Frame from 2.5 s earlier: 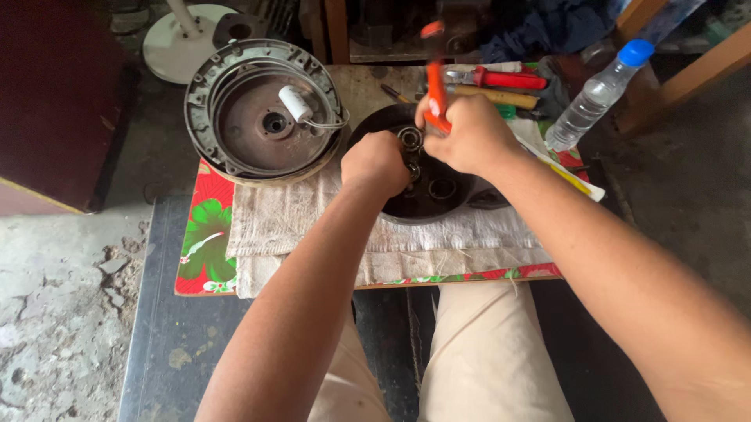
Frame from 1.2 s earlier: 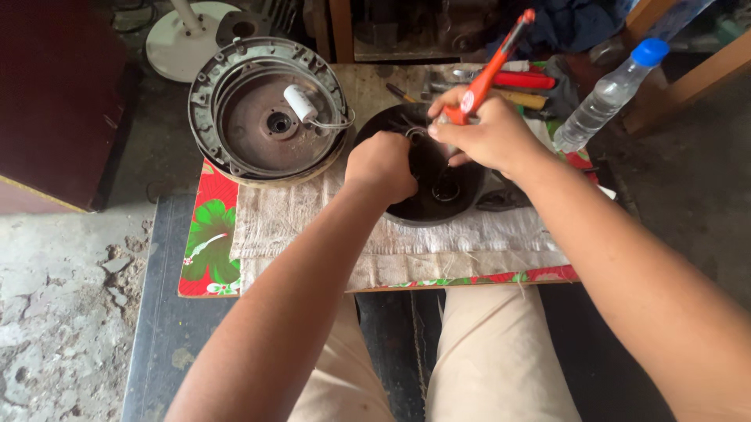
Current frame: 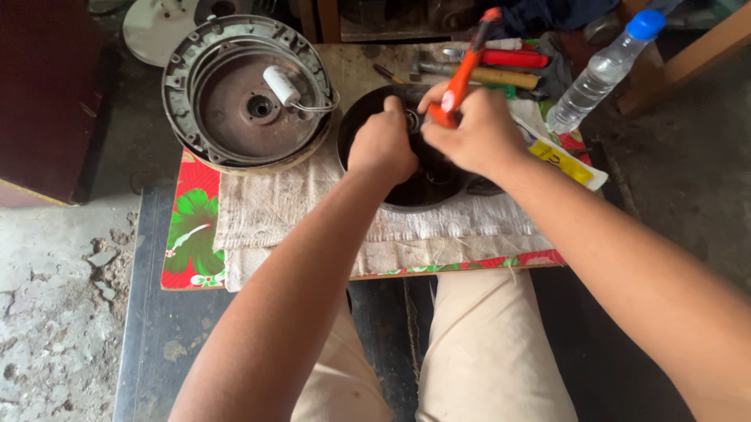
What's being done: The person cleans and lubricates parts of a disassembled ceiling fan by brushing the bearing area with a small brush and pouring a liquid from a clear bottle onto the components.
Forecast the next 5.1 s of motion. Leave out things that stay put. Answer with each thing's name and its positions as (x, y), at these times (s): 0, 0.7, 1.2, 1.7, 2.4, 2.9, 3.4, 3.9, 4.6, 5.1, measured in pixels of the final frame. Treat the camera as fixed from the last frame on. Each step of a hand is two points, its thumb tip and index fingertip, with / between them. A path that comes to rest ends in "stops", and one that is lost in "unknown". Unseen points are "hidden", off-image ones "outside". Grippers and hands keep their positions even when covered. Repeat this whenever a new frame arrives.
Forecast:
orange-handled paintbrush: (448, 103) (448, 92) (444, 109) (442, 114) (437, 95) (445, 95) (447, 98) (443, 101) (445, 109) (430, 110)
left hand: (410, 156)/(393, 119) (401, 157)/(389, 108) (398, 164)/(390, 103) (399, 160)/(398, 114) (398, 166)/(397, 96) (392, 164)/(402, 113) (397, 162)/(404, 114) (398, 161)/(407, 102) (393, 157)/(411, 108) (414, 176)/(413, 107)
right hand: (430, 125)/(432, 109) (426, 121)/(424, 111) (425, 130)/(421, 117) (427, 132)/(421, 119) (413, 132)/(407, 108) (419, 133)/(413, 113) (425, 134)/(421, 114) (428, 137)/(421, 114) (437, 141)/(428, 123) (418, 136)/(412, 114)

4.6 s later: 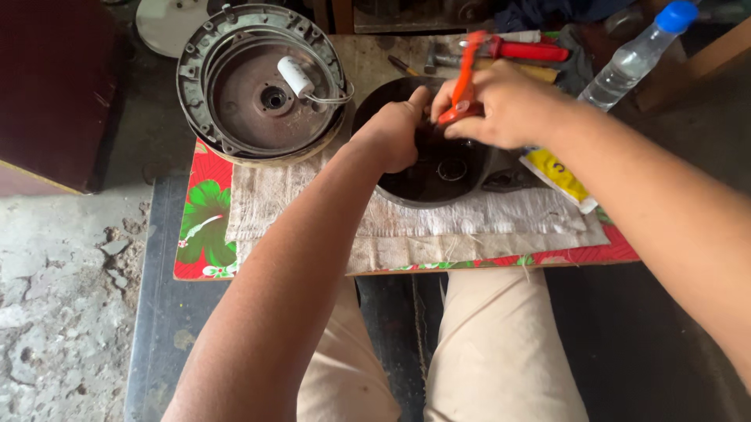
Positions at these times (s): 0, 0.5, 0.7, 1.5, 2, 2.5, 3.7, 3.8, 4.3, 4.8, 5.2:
orange-handled paintbrush: (461, 103) (446, 104) (458, 81) (470, 77) (469, 88) (467, 114) (461, 80) (459, 90) (470, 73) (477, 93) (502, 77)
left hand: (405, 151)/(424, 102) (426, 171)/(427, 101) (421, 167)/(415, 101) (418, 162)/(413, 104) (409, 155)/(413, 105) (415, 156)/(409, 105) (412, 154)/(404, 100) (416, 153)/(406, 104) (417, 163)/(416, 100) (392, 146)/(398, 67) (400, 146)/(408, 103)
right hand: (451, 136)/(443, 117) (433, 130)/(427, 107) (432, 95)/(441, 73) (447, 94)/(449, 82) (444, 110)/(448, 98) (441, 127)/(444, 118) (439, 109)/(435, 92) (430, 116)/(425, 100) (440, 99)/(439, 82) (437, 111)/(437, 93) (466, 83)/(472, 65)

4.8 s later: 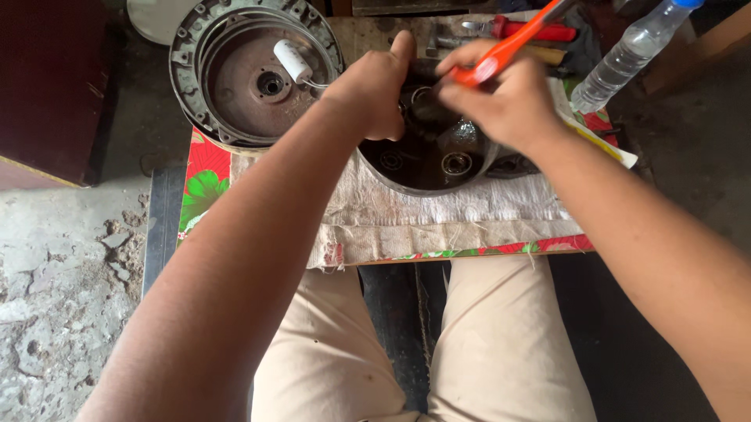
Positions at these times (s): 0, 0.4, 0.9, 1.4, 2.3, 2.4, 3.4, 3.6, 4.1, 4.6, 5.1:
orange-handled paintbrush: (482, 71) (510, 54) (458, 98) (452, 91) (473, 80) (469, 80) (462, 81) (460, 76) (466, 59) (465, 75) (438, 83)
left hand: (394, 130)/(399, 46) (402, 129)/(409, 84) (406, 119)/(411, 68) (403, 128)/(415, 86) (409, 134)/(432, 99) (410, 143)/(422, 115) (404, 135)/(408, 116) (410, 137)/(414, 118) (416, 143)/(409, 125) stops
right hand: (441, 91)/(441, 73) (471, 61)/(477, 41) (437, 117)/(432, 96) (429, 109)/(425, 91) (451, 98)/(452, 78) (446, 105)/(449, 86) (434, 100)/(438, 79) (433, 99)/(435, 76) (443, 92)/(440, 72) (445, 111)/(440, 94) (432, 112)/(428, 89)

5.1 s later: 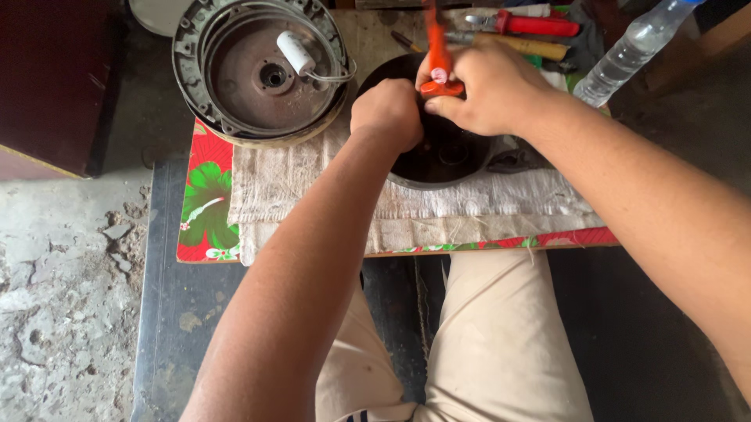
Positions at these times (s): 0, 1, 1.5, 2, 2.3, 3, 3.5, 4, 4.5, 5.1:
orange-handled paintbrush: (440, 76) (475, 76) (504, 69) (473, 78) (471, 79) (509, 79) (449, 59) (472, 54) (461, 53) (481, 54)
left hand: (416, 134)/(408, 115) (411, 134)/(416, 118) (419, 146)/(427, 120) (420, 144)/(418, 119) (415, 144)/(418, 120) (417, 138)/(423, 117) (402, 145)/(400, 126) (411, 145)/(404, 125) (422, 151)/(402, 125) (422, 149)/(412, 121)
right hand: (433, 106)/(430, 82) (449, 88)/(460, 70) (481, 77)/(486, 61) (451, 98)/(456, 84) (452, 96)/(457, 82) (473, 82)/(479, 74) (428, 83)/(432, 65) (444, 72)/(447, 60) (442, 77)/(443, 66) (457, 70)/(453, 57)

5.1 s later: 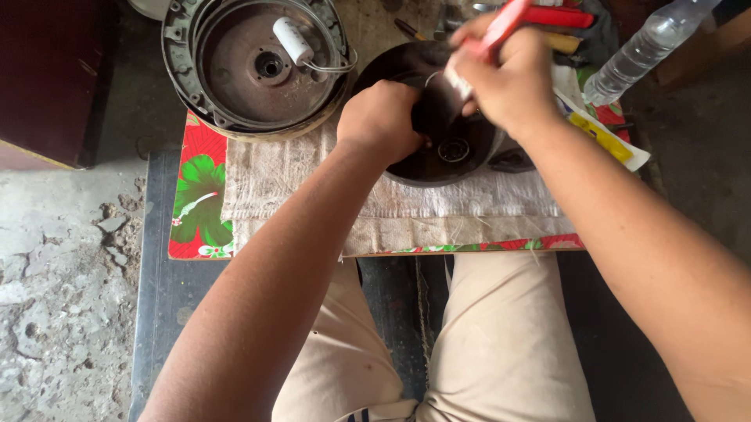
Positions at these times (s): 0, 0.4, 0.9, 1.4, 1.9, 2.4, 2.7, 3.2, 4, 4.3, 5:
orange-handled paintbrush: (485, 46) (450, 64) (448, 63) (459, 59) (469, 38) (472, 37) (469, 26) (448, 42) (455, 42) (450, 39) (451, 60)
left hand: (421, 145)/(411, 116) (408, 139)/(405, 121) (410, 138)/(409, 116) (403, 139)/(400, 123) (408, 138)/(401, 124) (404, 131)/(407, 120) (414, 140)/(402, 123) (407, 132)/(405, 121) (403, 131)/(404, 118) (406, 136)/(403, 116) (409, 142)/(400, 118)
right hand: (459, 62)/(455, 48) (441, 85)/(439, 66) (435, 80)/(434, 65) (437, 71)/(441, 62) (446, 65)/(449, 51) (447, 72)/(447, 61) (442, 51)/(442, 38) (429, 79)/(428, 68) (432, 72)/(432, 59) (427, 67)/(430, 53) (429, 76)/(432, 64)

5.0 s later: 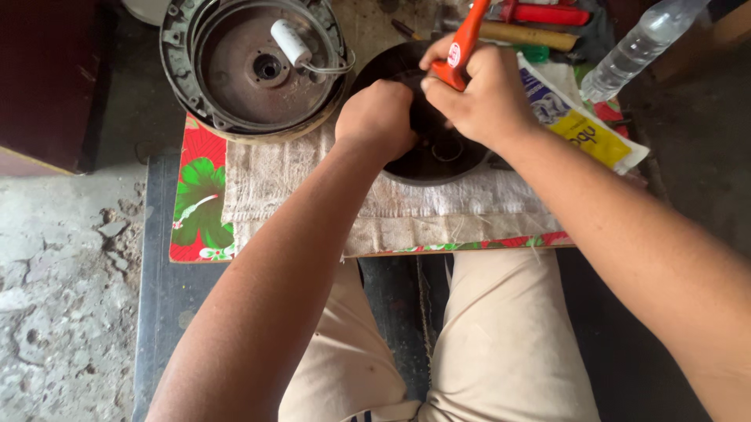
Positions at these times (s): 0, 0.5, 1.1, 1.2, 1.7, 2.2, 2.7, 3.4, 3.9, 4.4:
orange-handled paintbrush: (454, 57) (463, 37) (435, 62) (444, 55) (455, 55) (511, 8) outside (511, 37) (465, 55) (503, 39)
left hand: (412, 140)/(403, 116) (415, 141)/(404, 116) (412, 138)/(408, 113) (413, 137)/(407, 114) (408, 135)/(412, 107) (416, 136)/(398, 67) (446, 88)/(451, 28) (399, 132)/(406, 124) (400, 116)/(405, 94) (407, 120)/(422, 105)
right hand: (432, 73)/(435, 62) (438, 65)/(440, 53) (427, 78)/(425, 62) (435, 82)/(435, 64) (439, 75)/(440, 54) (478, 23)/(480, 14) (527, 1)/outside (472, 56)/(478, 34) (443, 83)/(447, 62) (467, 59)/(474, 40)

